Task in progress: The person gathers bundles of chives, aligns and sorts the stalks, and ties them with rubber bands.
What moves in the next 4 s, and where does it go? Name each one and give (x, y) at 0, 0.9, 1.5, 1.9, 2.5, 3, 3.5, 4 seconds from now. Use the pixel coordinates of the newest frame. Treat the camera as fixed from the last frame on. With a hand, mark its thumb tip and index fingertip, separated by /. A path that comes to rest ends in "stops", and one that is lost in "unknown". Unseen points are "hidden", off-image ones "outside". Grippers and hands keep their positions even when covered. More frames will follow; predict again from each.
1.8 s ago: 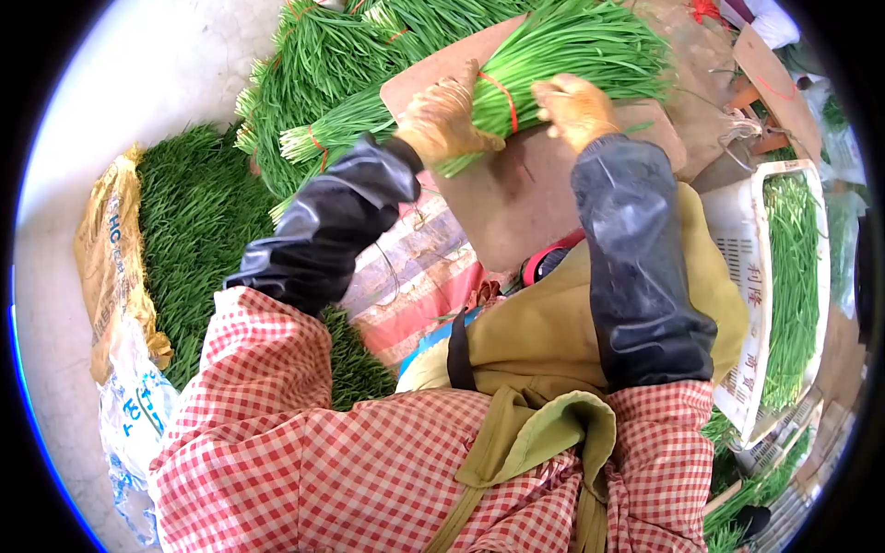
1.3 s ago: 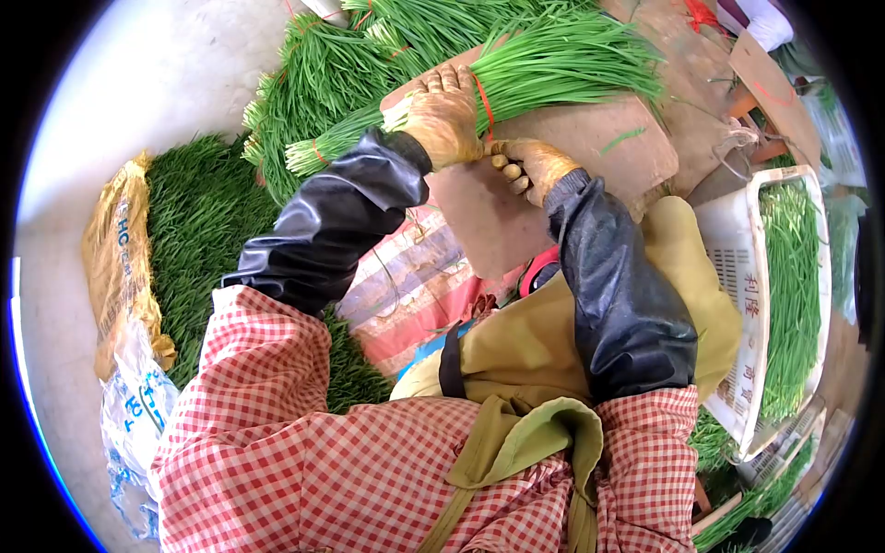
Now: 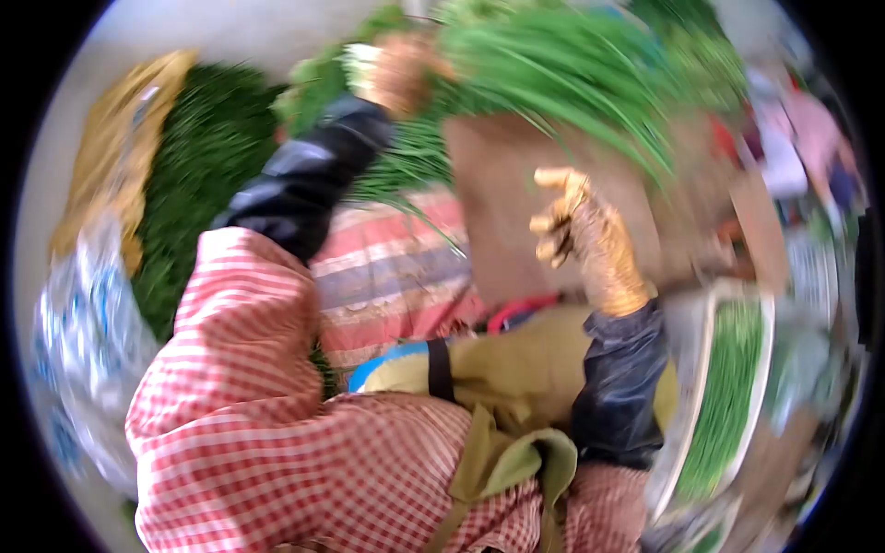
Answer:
red rubber band: hidden hidden outside (569, 547) (687, 220) (676, 245) (665, 267) (665, 267)
left hand: (432, 96)/(435, 56) (591, 129)/(588, 110) (641, 234)/(646, 207) (719, 450)/(727, 434) (662, 210)/(644, 215) (743, 393)/(765, 383) (724, 400)/(740, 391) (723, 397)/(740, 389)
right hand: (577, 187)/(548, 186) (469, 527)/(462, 525) (491, 516)/(484, 516) (582, 550)/(578, 546) (712, 436)/(708, 442) (699, 485)/(697, 487) (695, 479)/(716, 454) outside

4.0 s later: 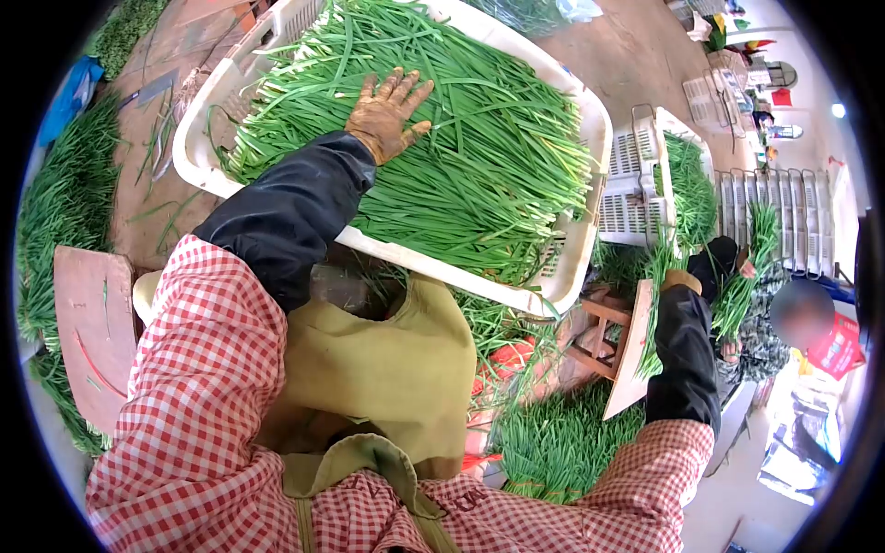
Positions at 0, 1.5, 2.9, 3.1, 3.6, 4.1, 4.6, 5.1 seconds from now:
loose bunch of chives: hidden hidden (528, 188) (513, 178) (472, 199) (496, 212) (478, 209) (547, 329)
left hand: (420, 121)/(429, 83) (480, 134)/(503, 112) (510, 210)/(567, 131) (532, 219)/(575, 134) (517, 225)/(557, 163) (505, 124)/(511, 104) (515, 163)/(530, 148) (201, 335)/(212, 298)
right hand: (659, 281)/(665, 268) (417, 448)/(417, 453) (649, 174)/(610, 128) (660, 198)/(620, 136) (554, 179)/(573, 164) (557, 196)/(568, 190) (551, 195)/(561, 186) (765, 390)/(771, 378)

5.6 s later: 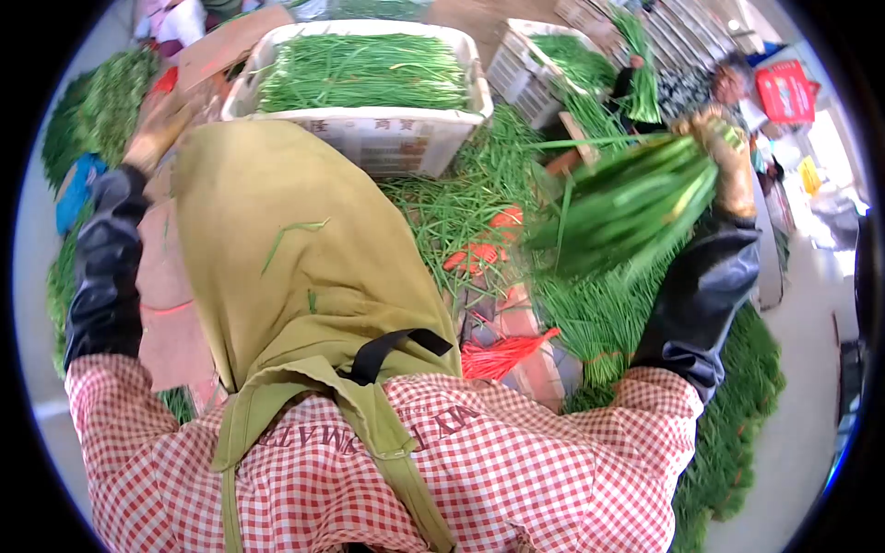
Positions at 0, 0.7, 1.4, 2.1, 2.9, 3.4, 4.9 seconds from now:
loose bunch of chives: (629, 205) (402, 139) (343, 166) (317, 175) (299, 266) (269, 273) (286, 260)
left hand: (204, 108)/(216, 96) (375, 73)/(400, 76) (354, 209)/(369, 216) (281, 272)/(287, 259) (224, 260)/(236, 223) (173, 339)/(173, 280) (197, 332)/(200, 281)
right hand: (704, 130)/(701, 119) (473, 49)/(415, 58) (343, 260)/(343, 237) (424, 142)/(383, 123) (450, 223)/(438, 208) (528, 214)/(512, 215) (465, 177)/(476, 179)

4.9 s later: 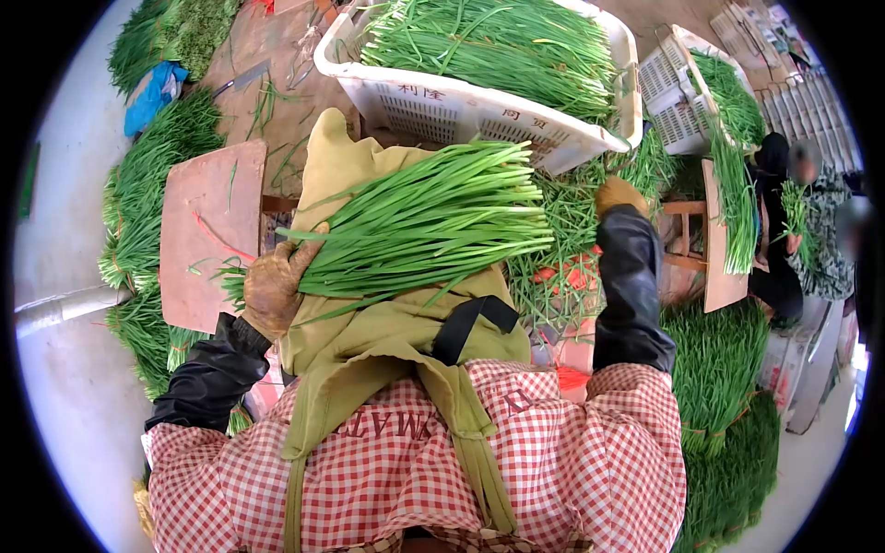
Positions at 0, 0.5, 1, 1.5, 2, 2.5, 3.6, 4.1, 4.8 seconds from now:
loose bunch of chives: (415, 225) (419, 227) (426, 206) (407, 194) (403, 196) (404, 203) (401, 205) (422, 205) (412, 189)
left hand: (304, 272)/(321, 229) (313, 275)/(320, 228) (312, 258)/(326, 200) (311, 281)/(314, 249) (307, 291)/(316, 252) (307, 287)/(316, 249) (313, 290)/(318, 263) stops
right hand: (597, 183)/(605, 187) (503, 126)/(490, 140) (555, 159)/(542, 161) (604, 254)/(601, 255) (604, 193)/(590, 209) (564, 174)/(565, 180) (484, 170)/(486, 164) (513, 137)/(506, 124) (549, 112)/(542, 128)

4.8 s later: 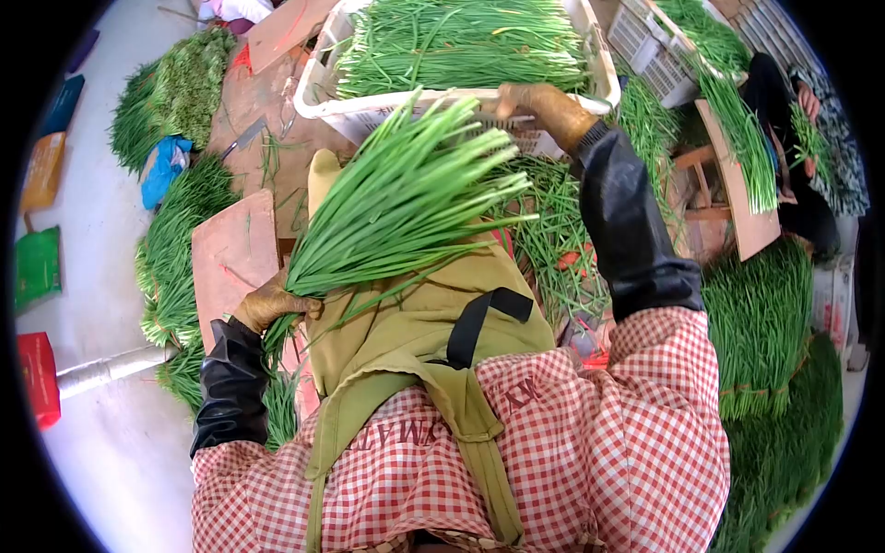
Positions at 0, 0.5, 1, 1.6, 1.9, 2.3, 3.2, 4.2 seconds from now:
loose bunch of chives: (394, 198) (387, 205) (383, 202) (379, 196) (368, 198) (363, 203) (375, 192) (397, 251)
left hand: (318, 305)/(324, 284) (320, 308)/(323, 286) (316, 306)/(323, 286) (313, 304)/(321, 303) (312, 303)/(322, 296) (313, 308)/(320, 292) (313, 297)/(318, 305) (301, 333)/(324, 285)
right hand: (500, 91)/(501, 108) (467, 121)/(464, 119) (494, 82)/(487, 93) (529, 161)/(536, 154) (500, 147)/(508, 167) (531, 116)/(535, 134) (517, 174)/(503, 183) (472, 159)/(434, 141)

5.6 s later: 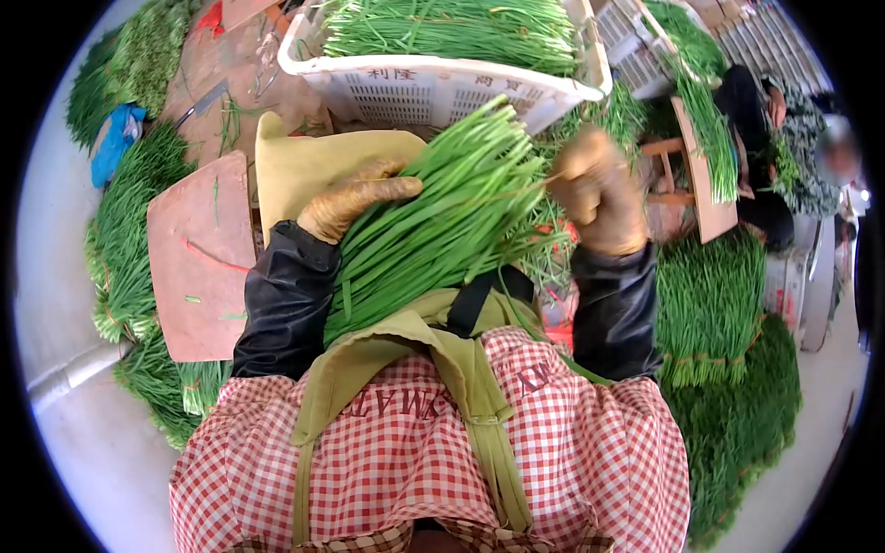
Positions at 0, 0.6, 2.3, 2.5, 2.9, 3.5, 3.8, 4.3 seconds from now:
left hand: (419, 186)/(432, 185) (439, 129)/(465, 135) (392, 174)/(426, 143) (396, 188)/(427, 157) (394, 184)/(416, 151) (383, 162)/(414, 151) (380, 171)/(405, 146) (386, 166)/(427, 159)
right hand: (595, 154)/(561, 164) (600, 114)/(524, 88) (512, 216)/(517, 220) (548, 197)/(551, 196) (587, 162)/(587, 156) (549, 177)/(525, 196) (578, 181)/(542, 182) (527, 211)/(519, 204)

